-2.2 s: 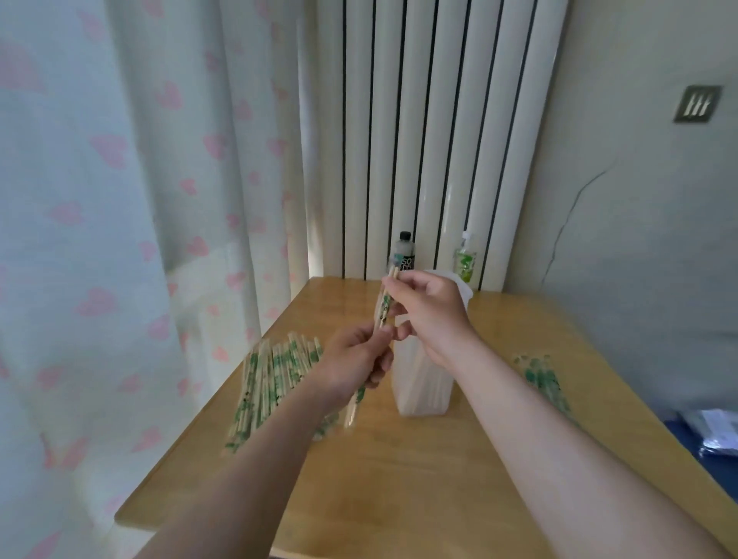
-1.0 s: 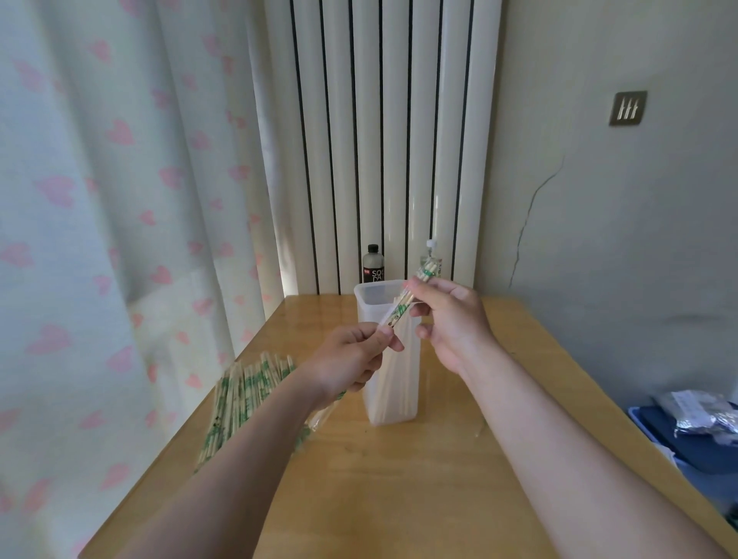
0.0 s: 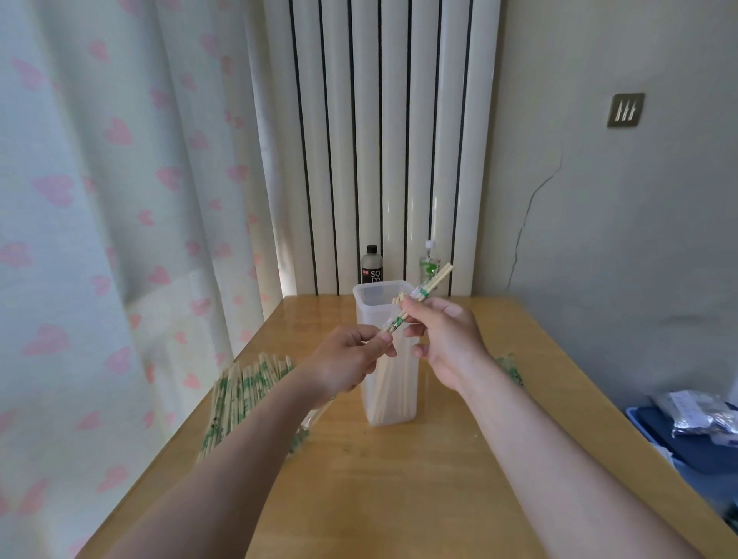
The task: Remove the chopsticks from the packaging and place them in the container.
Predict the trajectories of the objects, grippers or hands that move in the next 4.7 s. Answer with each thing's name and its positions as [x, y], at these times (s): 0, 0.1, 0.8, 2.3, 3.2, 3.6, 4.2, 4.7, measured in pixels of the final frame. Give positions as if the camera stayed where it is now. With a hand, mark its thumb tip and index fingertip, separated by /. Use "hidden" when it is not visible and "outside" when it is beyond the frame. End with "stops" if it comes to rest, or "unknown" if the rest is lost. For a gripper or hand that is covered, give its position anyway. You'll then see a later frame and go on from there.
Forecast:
pair of wooden chopsticks: [378, 343] [374, 346] [417, 309] hidden hidden hidden hidden hidden
clear wrapper with green print: [372, 352] [367, 352] [319, 297] [475, 389] [487, 404] [477, 408] hidden hidden
left hand: [388, 331]/[391, 358] [384, 336]/[387, 362] [323, 284]/[337, 303] [484, 376]/[481, 377] [485, 379]/[487, 388] [480, 384]/[477, 393] [420, 393]/[421, 409] [263, 407]/[261, 414]
right hand: [404, 302]/[401, 310] [420, 286]/[411, 292] [467, 286]/[459, 289] [567, 400]/[566, 397] [554, 408]/[554, 408] [556, 408]/[555, 410] [448, 392]/[447, 406] [328, 416]/[317, 422]

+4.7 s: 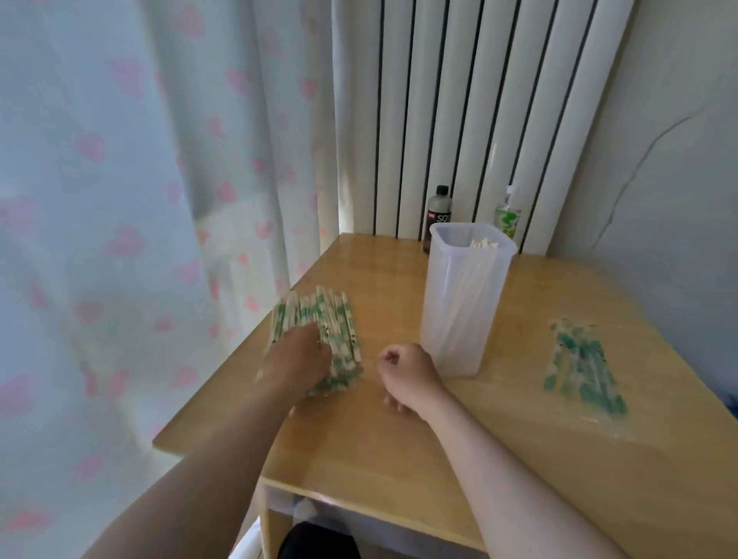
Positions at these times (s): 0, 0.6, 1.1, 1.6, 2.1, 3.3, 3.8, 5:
pair of wooden chopsticks: [351, 326] [351, 326] [351, 326] [355, 322] [423, 299] [475, 303] [477, 300] [478, 291]
clear wrapper with green print: [351, 326] [351, 326] [351, 326] [355, 322] [423, 299] [475, 303] [471, 304] [463, 300]
left hand: [321, 339]/[318, 345] [319, 341]/[315, 343] [330, 345]/[314, 343] [330, 341]/[314, 347] [421, 300]/[419, 311] [483, 301]/[484, 316] [477, 299]/[478, 314] [489, 287]/[484, 296]
right hand: [386, 359]/[374, 363] [374, 355]/[359, 357] [349, 349]/[356, 359] [383, 342]/[373, 338] [473, 263]/[454, 269] [531, 263]/[521, 265] [522, 266]/[513, 269] [497, 270]/[492, 279]

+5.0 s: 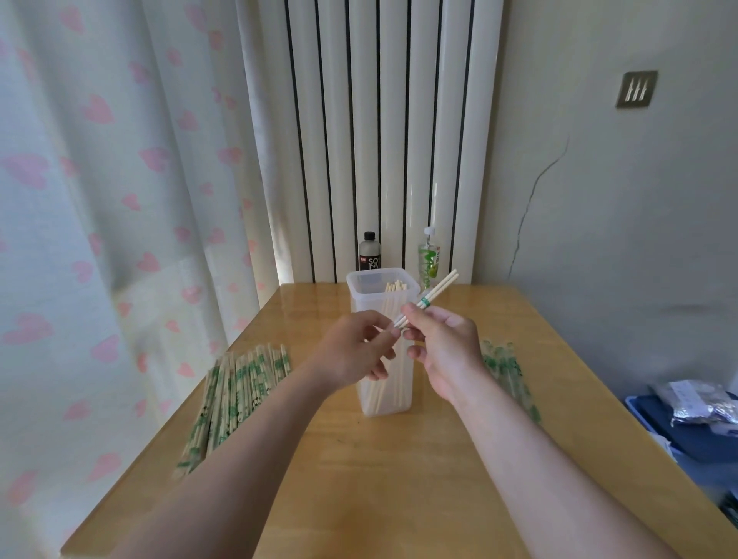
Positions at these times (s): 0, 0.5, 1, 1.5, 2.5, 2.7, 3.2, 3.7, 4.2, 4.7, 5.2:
pair of wooden chopsticks: [394, 328] [433, 309] [448, 253] hidden hidden hidden hidden hidden hidden hidden hidden
clear wrapper with green print: [383, 339] [334, 320] [313, 286] [325, 300] [483, 390] [491, 389] [493, 390] hidden hidden hidden hidden
left hand: [397, 326]/[396, 334] [343, 313]/[346, 326] [317, 280]/[324, 291] [329, 295]/[334, 305] [489, 359]/[481, 356] [504, 358]/[491, 357] [507, 353]/[492, 350] [485, 370]/[483, 370] [336, 378]/[339, 387] [279, 387]/[262, 394] [269, 398]/[267, 397]
right hand: [403, 309]/[401, 317] [486, 298]/[480, 300] [502, 231]/[491, 240] [397, 259]/[405, 262] [566, 404]/[561, 403] [567, 404]/[561, 402] [565, 405]/[560, 400] [574, 407]/[564, 401] [363, 421]/[355, 431] [330, 423]/[331, 439] [335, 427]/[328, 438]

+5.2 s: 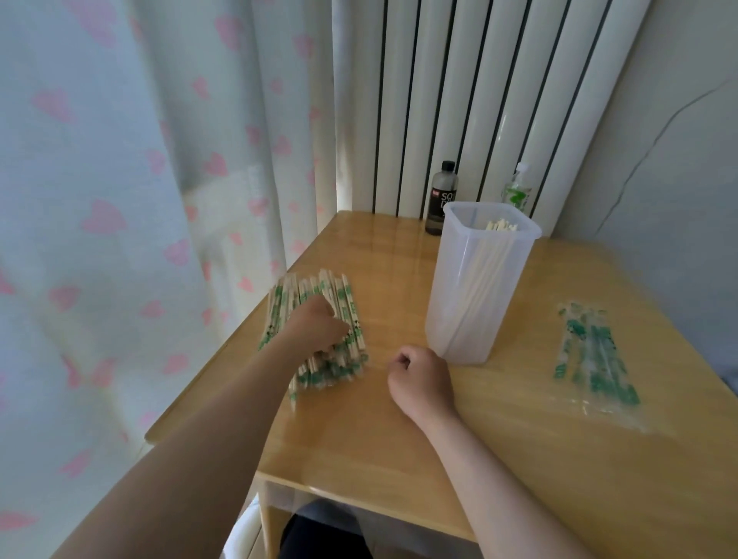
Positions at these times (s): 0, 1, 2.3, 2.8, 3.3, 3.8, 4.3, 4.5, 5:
pair of wooden chopsticks: hidden [431, 296] [540, 264] [586, 194] hidden hidden hidden hidden hidden
clear wrapper with green print: hidden [431, 291] [431, 277] [405, 230] [397, 255] [493, 305] [551, 343] [557, 340] [564, 357]
left hand: [336, 329]/[335, 328] [459, 229]/[441, 255] [455, 274]/[448, 297] [433, 208]/[439, 219] [421, 240]/[429, 248] [531, 266]/[538, 275] [585, 318]/[582, 327] [584, 314]/[582, 319] [594, 326]/[585, 335]
right hand: [404, 369]/[397, 380] [411, 330]/[397, 340] [618, 247]/[598, 248] [677, 189]/[657, 192] [507, 195]/[519, 199] [578, 221]/[552, 237] [662, 282]/[651, 301] [671, 359]/[663, 374] [652, 374]/[652, 385]

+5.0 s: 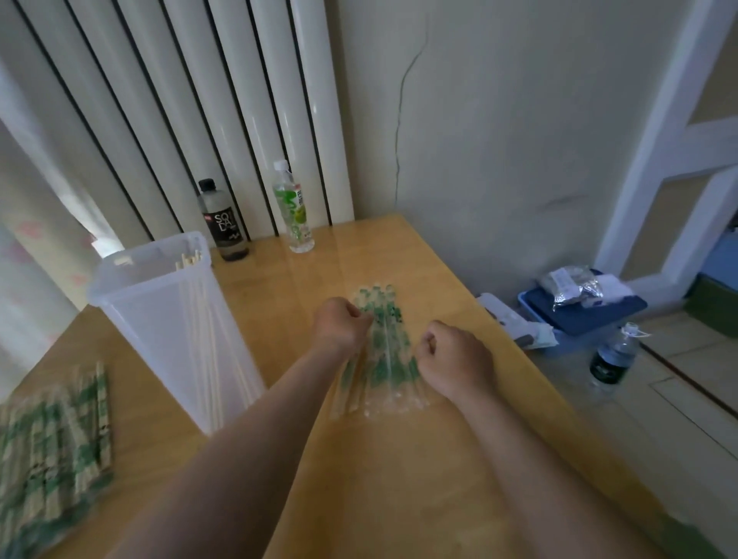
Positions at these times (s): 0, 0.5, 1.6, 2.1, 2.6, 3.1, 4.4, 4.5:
pair of wooden chopsticks: hidden hidden hidden hidden [94, 435] [56, 417] [55, 347] [83, 361]
clear wrapper with green print: hidden hidden hidden hidden [94, 435] [56, 417] [55, 353] [76, 371]
left hand: [371, 310]/[360, 325] [369, 302]/[359, 325] [86, 441]/[93, 458] [58, 447]/[100, 410] [79, 452]/[117, 429] [60, 417]/[90, 401] [59, 336]/[73, 333] [102, 351]/[112, 350]
right hand: [426, 337]/[429, 348] [423, 337]/[426, 345] [143, 449]/[158, 471] [141, 444]/[134, 474] [142, 444]/[146, 469] [149, 439]/[139, 467] [102, 340]/[90, 358] [125, 284]/[113, 297]

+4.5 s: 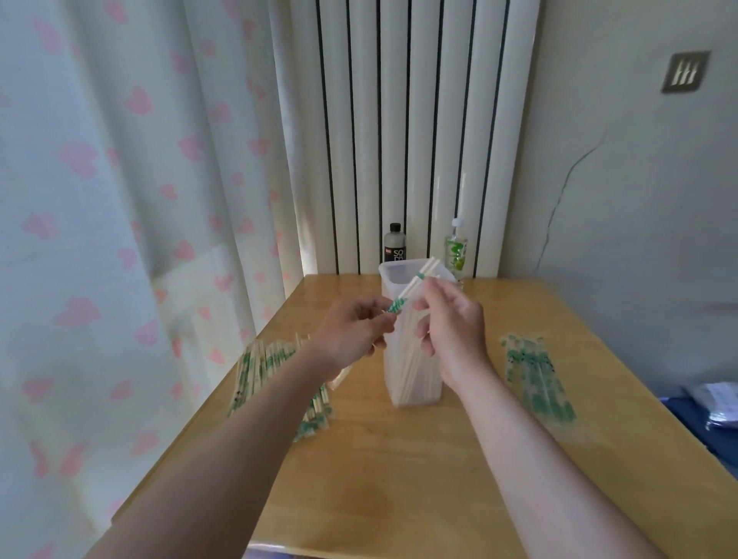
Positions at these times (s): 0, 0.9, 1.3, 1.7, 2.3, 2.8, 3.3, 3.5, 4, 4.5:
pair of wooden chopsticks: [385, 320] [474, 318] [484, 249] hidden hidden hidden hidden hidden hidden hidden
clear wrapper with green print: [381, 325] [327, 287] [340, 288] [352, 289] [484, 344] [493, 366] [508, 383] stops
left hand: [391, 318]/[398, 319] [340, 286]/[345, 295] [345, 275]/[350, 277] [358, 278]/[361, 284] [488, 337]/[491, 353] [498, 361]/[500, 370] [528, 363]/[518, 376] [517, 356]/[515, 372] [491, 375]/[493, 386] [463, 394]/[465, 404]
right hand: [425, 281]/[416, 287] [546, 305]/[534, 309] [564, 227]/[546, 235] [456, 234]/[457, 252] [520, 307]/[517, 317] [598, 390]/[600, 408] [593, 391]/[601, 406] [590, 391]/[594, 404] [594, 394]/[592, 405] [561, 371]/[552, 373]

